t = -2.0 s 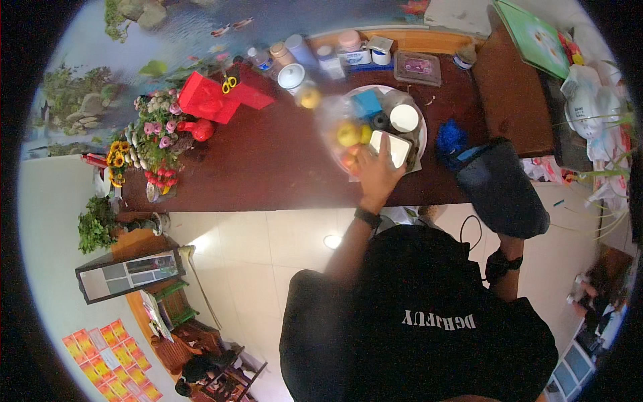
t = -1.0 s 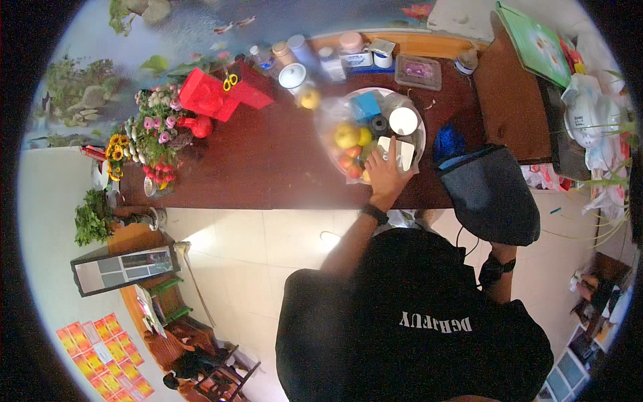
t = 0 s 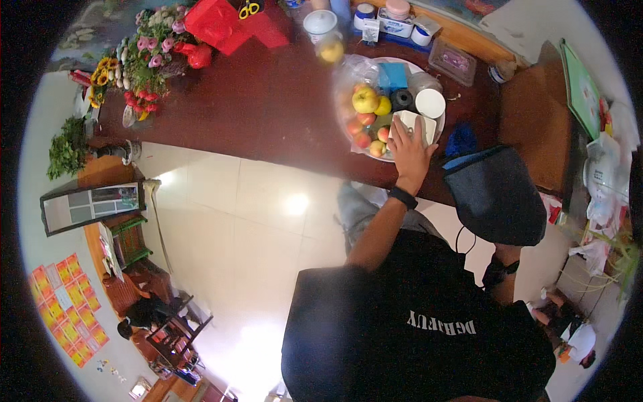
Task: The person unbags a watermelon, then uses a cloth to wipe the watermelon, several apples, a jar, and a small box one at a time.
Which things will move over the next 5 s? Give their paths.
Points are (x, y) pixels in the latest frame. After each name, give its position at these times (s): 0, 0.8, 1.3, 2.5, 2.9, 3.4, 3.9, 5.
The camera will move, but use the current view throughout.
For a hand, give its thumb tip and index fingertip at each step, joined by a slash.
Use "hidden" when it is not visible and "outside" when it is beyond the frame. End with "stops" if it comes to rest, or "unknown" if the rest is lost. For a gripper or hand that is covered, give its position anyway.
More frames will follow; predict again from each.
dark blue-grey cloth: (496, 195) (493, 197) (489, 203) (349, 254) (379, 314) (362, 300) (370, 303) (411, 231)
small red-yellow apple: (385, 134) hidden hidden (301, 186) (364, 89) (364, 113) (365, 137) hidden
left hand: (433, 146)/(416, 118) (384, 146)/(387, 132) (377, 140)/(375, 129) (306, 188)/(302, 173) (371, 98)/(362, 84) (386, 123)/(390, 111) (367, 149)/(371, 140) (347, 180)/(354, 175)
right hand: (491, 220)/(510, 204) (490, 222)/(507, 206) (488, 229)/(504, 214) (339, 253)/(349, 230) (362, 317)/(373, 314) (348, 314)/(360, 314) (355, 316)/(368, 315) (402, 239)/(411, 234)

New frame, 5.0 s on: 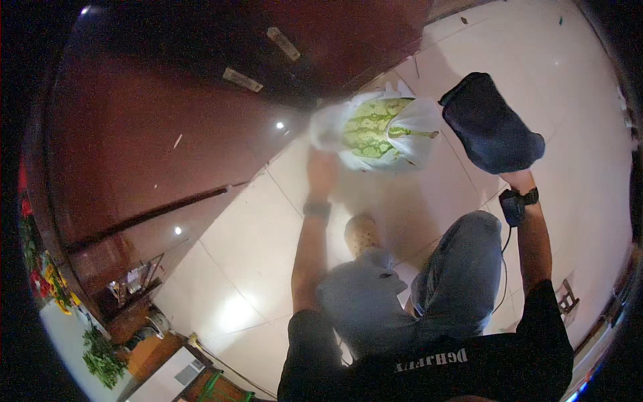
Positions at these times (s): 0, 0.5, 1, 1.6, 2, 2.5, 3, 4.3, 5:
dark blue-grey cloth: (490, 125) (406, 139) (426, 136) (437, 134) (423, 148) (425, 154) (446, 150) (482, 218) (482, 218)
striped green watermelon: (380, 131) (385, 122) (379, 131) (390, 140) (377, 162) (378, 160) (388, 176) (373, 161) (395, 179)
white plastic bag: (380, 131) (379, 120) (358, 106) (369, 112) (360, 141) (355, 142) (370, 162) (362, 187) (381, 208)
left hand: (329, 158)/(329, 142) (403, 170)/(414, 150) (355, 118)/(343, 105) (359, 133)/(351, 131) (340, 179)/(329, 170) (332, 159)/(325, 154) (335, 198)/(318, 192) (343, 204)/(340, 200) (373, 174)/(365, 157)
right hand: (492, 152)/(493, 129) (405, 132)/(395, 119) (425, 157)/(432, 125) (442, 125)/(437, 114) (428, 163)/(425, 129) (430, 159)/(429, 128) (454, 143)/(449, 134) (376, 162)/(368, 151) (387, 187)/(374, 167)

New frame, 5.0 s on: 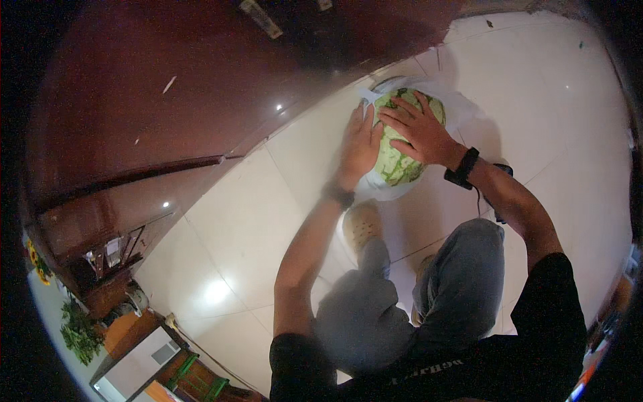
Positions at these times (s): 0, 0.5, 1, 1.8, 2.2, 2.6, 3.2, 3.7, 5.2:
striped green watermelon: (404, 139) (454, 146) (474, 153) (466, 173) (464, 172) (483, 175) (494, 157) (490, 159) (501, 191)
white plastic bag: (387, 171) (430, 148) (442, 162) (446, 173) (446, 177) (459, 180) (464, 169) (458, 179) (454, 205)
left hand: (380, 128)/(373, 108) (436, 144)/(421, 110) (445, 183)/(439, 143) (429, 142)/(421, 128) (439, 142)/(430, 121) (445, 150)/(435, 149) (413, 145)/(418, 116) (428, 192)/(432, 150) (463, 173)/(463, 163)
right hand: (396, 142)/(383, 115) (458, 162)/(462, 138) (465, 128)/(460, 124) (440, 109)/(440, 113) (431, 120)/(437, 120) (456, 127)/(459, 124) (454, 179)/(448, 151) (461, 189)/(461, 155) (465, 202)/(470, 182)

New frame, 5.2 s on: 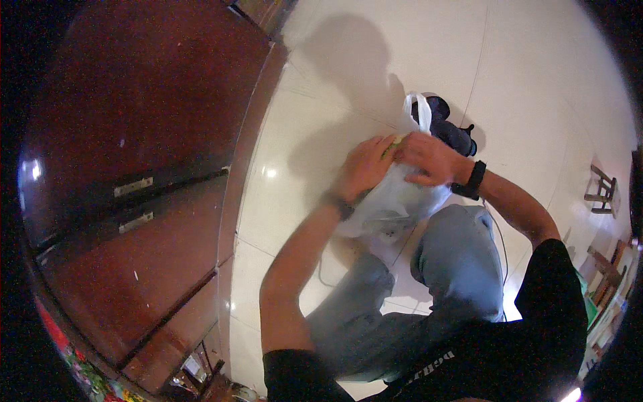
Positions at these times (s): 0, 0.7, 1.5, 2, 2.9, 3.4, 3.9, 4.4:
dark blue-grey cloth: (446, 126) (446, 126) (446, 126) (446, 126) (446, 126) (446, 126) (450, 129) (425, 88)
striped green watermelon: (392, 181) (420, 161) (364, 159) stops
white plastic bag: (397, 196) (409, 189) (402, 191) (384, 140) (426, 125) (311, 132) (266, 241) (252, 231)
left hand: (393, 153)/(391, 139) (390, 152)/(390, 141) (364, 237)/(351, 225) (351, 174)/(336, 163) (543, 178)/(551, 147) (259, 188)/(264, 172) (290, 256)/(281, 250) (303, 236)/(301, 233)
right hand: (408, 183)/(399, 162) (448, 196)/(439, 152) (458, 188)/(460, 181) (451, 142)/(454, 144) (468, 118)/(463, 119) (435, 79)/(423, 81) (452, 138)/(453, 122) (449, 128)/(444, 110)

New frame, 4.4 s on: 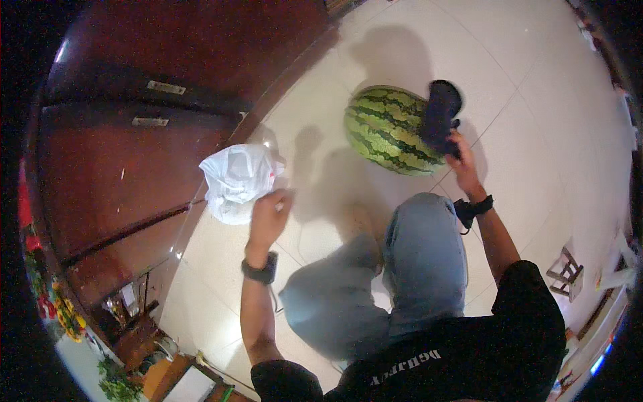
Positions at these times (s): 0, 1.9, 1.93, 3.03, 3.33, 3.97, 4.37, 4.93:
dark blue-grey cloth: (441, 117) (440, 172) (433, 172) (463, 168) (465, 172) (470, 172) (469, 173) (462, 175)
striped green watermelon: (396, 130) (391, 156) (387, 156) (396, 168) (397, 172) (399, 173) (397, 173) (395, 169)
left hand: (290, 199)/(289, 197) (381, 197)/(359, 155) (380, 198)/(359, 156) (382, 213)/(377, 183) (381, 219)/(377, 194) (381, 222)/(380, 197) (380, 220)/(378, 195) (386, 208)/(381, 192)
right hand: (448, 155)/(450, 140) (426, 200)/(425, 190) (420, 202)/(418, 193) (463, 184)/(466, 172) (463, 189)/(465, 176) (467, 191)/(471, 179) (466, 191)/(470, 180) (459, 193)/(463, 181)

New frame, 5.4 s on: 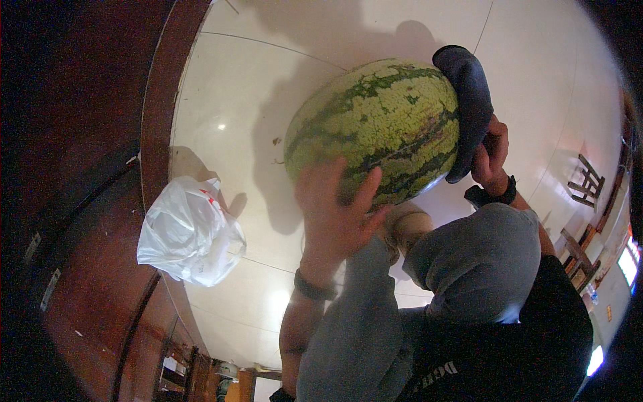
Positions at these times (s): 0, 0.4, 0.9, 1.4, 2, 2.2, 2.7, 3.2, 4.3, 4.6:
dark blue-grey cloth: (468, 109) (444, 83) (346, 38) outside (283, 16) (276, 16) (378, 31) (376, 24) (375, 21) (215, 16)
striped green watermelon: (374, 134) (365, 124) (334, 82) (306, 55) (296, 58) (290, 51) (274, 43) (270, 27) (283, 39) (268, 20)
left hand: (384, 207)/(376, 169) (383, 206)/(364, 161) (296, 129)/(246, 98) (285, 128)/(222, 83) (287, 135)/(226, 88) (279, 123)/(217, 82) (200, 65)/(187, 43) (193, 76)/(178, 54) (220, 115)/(209, 102) (218, 112)/(206, 100)
right hand: (479, 139)/(478, 122) (464, 102)/(459, 82) (347, 126)/(333, 101) outside (316, 86)/(287, 63) (339, 51)/(308, 30) (383, 0)/outside outside outside (284, 74)/(248, 56)

